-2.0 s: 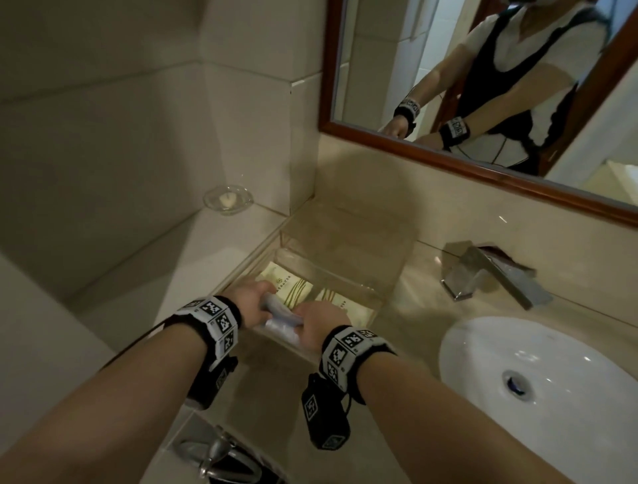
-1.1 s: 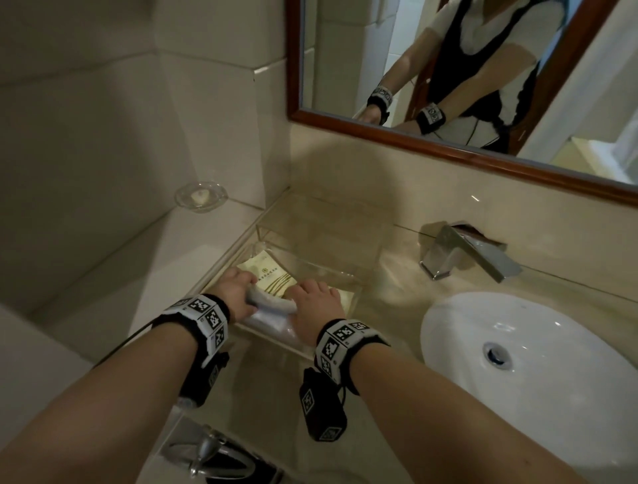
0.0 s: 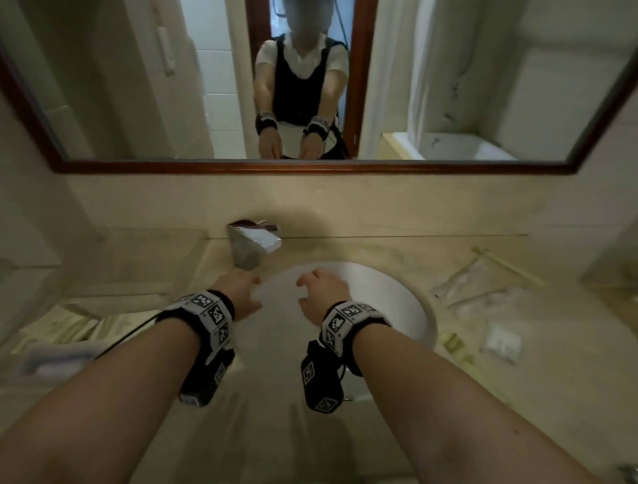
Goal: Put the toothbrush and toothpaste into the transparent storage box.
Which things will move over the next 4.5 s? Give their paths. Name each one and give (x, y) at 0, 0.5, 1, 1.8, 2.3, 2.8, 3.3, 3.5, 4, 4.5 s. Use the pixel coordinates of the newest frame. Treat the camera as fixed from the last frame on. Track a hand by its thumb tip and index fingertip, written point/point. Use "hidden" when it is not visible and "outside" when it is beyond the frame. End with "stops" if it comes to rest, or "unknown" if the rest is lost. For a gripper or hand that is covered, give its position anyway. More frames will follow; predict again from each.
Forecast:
small clear packet with pink and white items: (503, 342) (503, 342) (503, 342) (500, 337) (501, 329) (468, 302) (355, 292) (281, 287) (130, 316) (94, 331)
left hand: (260, 298)/(254, 274) (390, 309)/(383, 288) (442, 330)/(436, 311) (456, 330)/(453, 315) (466, 330)/(454, 312) (449, 300)/(445, 299) (345, 300)/(347, 284) (280, 301)/(268, 270) (124, 327)/(115, 298) (80, 336)/(83, 315)
right hand: (297, 294)/(295, 279) (445, 322)/(439, 305) (497, 346)/(508, 329) (489, 347)/(510, 328) (506, 336)/(507, 327) (477, 314)/(478, 310) (363, 295)/(364, 288) (293, 302)/(293, 286) (158, 316)/(165, 316) (120, 326)/(128, 332)

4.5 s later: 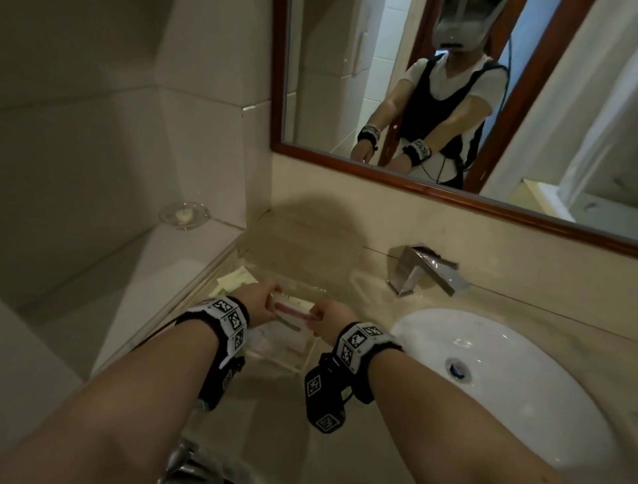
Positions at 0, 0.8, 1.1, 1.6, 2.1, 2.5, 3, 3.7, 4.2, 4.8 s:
small clear packet with pink and white items: (293, 313) (290, 322) (288, 323) (288, 329) (288, 332) stops
left hand: (277, 312)/(278, 291) (260, 332)/(273, 301) (246, 321)/(267, 299) (247, 319)/(269, 303) (271, 325)/(280, 304) (298, 311)/(302, 290) (396, 315)/(397, 298) outside outside outside
right hand: (311, 317)/(310, 323) (311, 323)/(311, 327) (309, 323)/(308, 320) (309, 326)/(307, 313) (300, 336)/(305, 316) (336, 323)/(334, 307) (429, 329)/(427, 311) outside outside outside

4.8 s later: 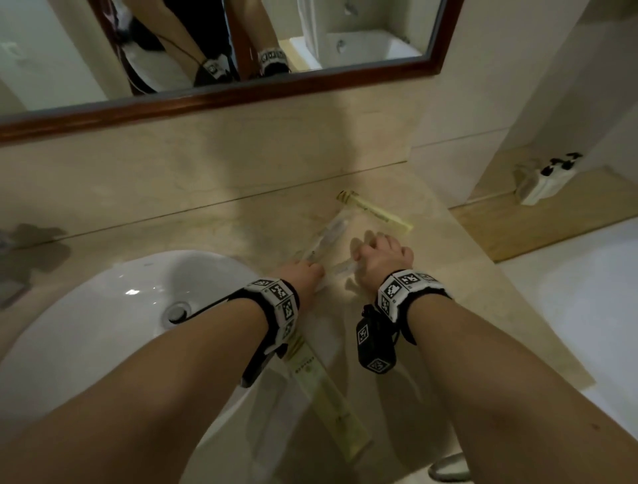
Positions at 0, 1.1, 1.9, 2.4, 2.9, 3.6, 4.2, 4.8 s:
toothbrush in clear wrapper: (339, 270) (209, 261) outside outside outside outside outside hidden
left hand: (312, 293)/(319, 276) (135, 279)/(138, 273) outside outside outside outside outside outside
right hand: (353, 277)/(356, 251) (228, 257)/(241, 255) outside outside outside outside outside outside

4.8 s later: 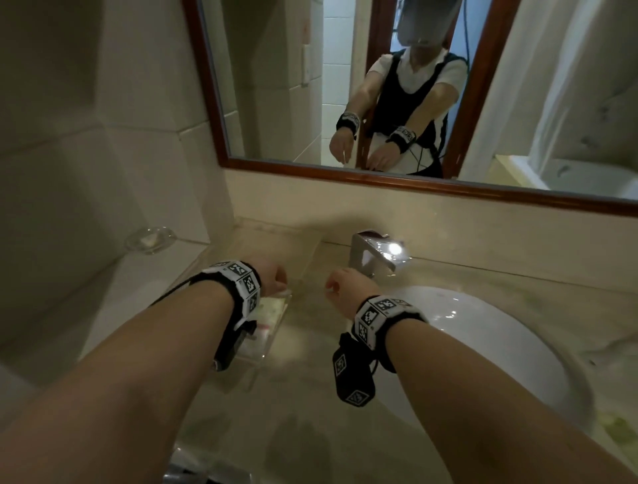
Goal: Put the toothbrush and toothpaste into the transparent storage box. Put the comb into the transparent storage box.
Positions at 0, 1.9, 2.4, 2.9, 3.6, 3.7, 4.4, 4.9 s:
toothbrush in clear wrapper: (613, 350) hidden outside outside (488, 280) (443, 280) (205, 303) (185, 322)

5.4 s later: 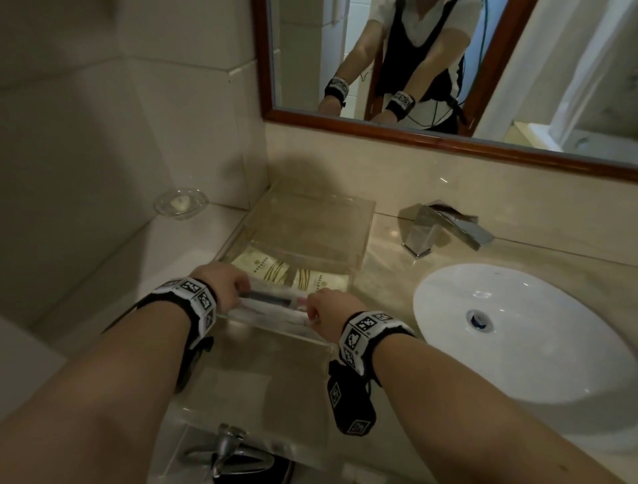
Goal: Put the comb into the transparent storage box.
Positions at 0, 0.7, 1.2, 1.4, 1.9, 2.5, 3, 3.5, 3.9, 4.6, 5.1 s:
comb in long yellow packet: outside outside outside outside outside outside outside outside (527, 325) (342, 272) (295, 248)
left hand: (241, 296)/(251, 290) (268, 289)/(269, 273) (294, 274)/(294, 265) (318, 265)/(315, 259) (468, 269)/(459, 261) outside outside outside (521, 330)/(511, 319) (311, 262)/(316, 255) (262, 227)/(267, 228)
right hand: (314, 316)/(308, 312) (308, 316)/(306, 314) (340, 294)/(339, 297) (361, 274)/(359, 281) (527, 277)/(513, 276) outside outside outside (588, 334)/(578, 333) (393, 273)/(377, 269) (336, 245)/(328, 245)

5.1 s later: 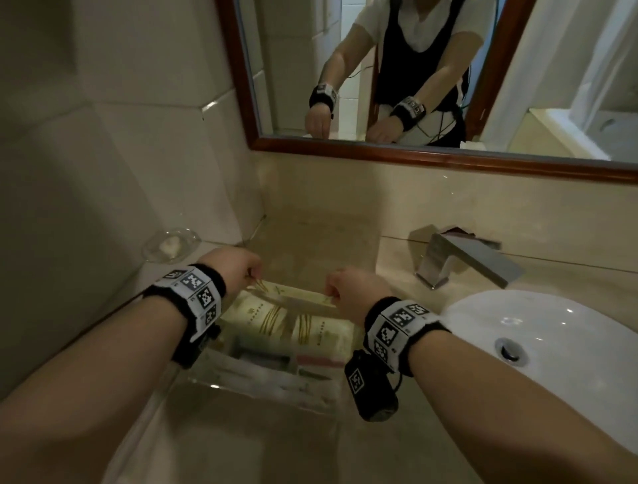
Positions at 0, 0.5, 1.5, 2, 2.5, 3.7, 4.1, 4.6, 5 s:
left hand: (251, 277)/(257, 276) (260, 286)/(265, 289) (265, 288)/(269, 288) (332, 282)/(333, 279) (496, 324)/(490, 317) outside outside outside outside
right hand: (336, 292)/(327, 292) (334, 302)/(326, 299) (332, 305)/(323, 299) (376, 296)/(370, 267) (564, 349)/(556, 340) outside outside unknown

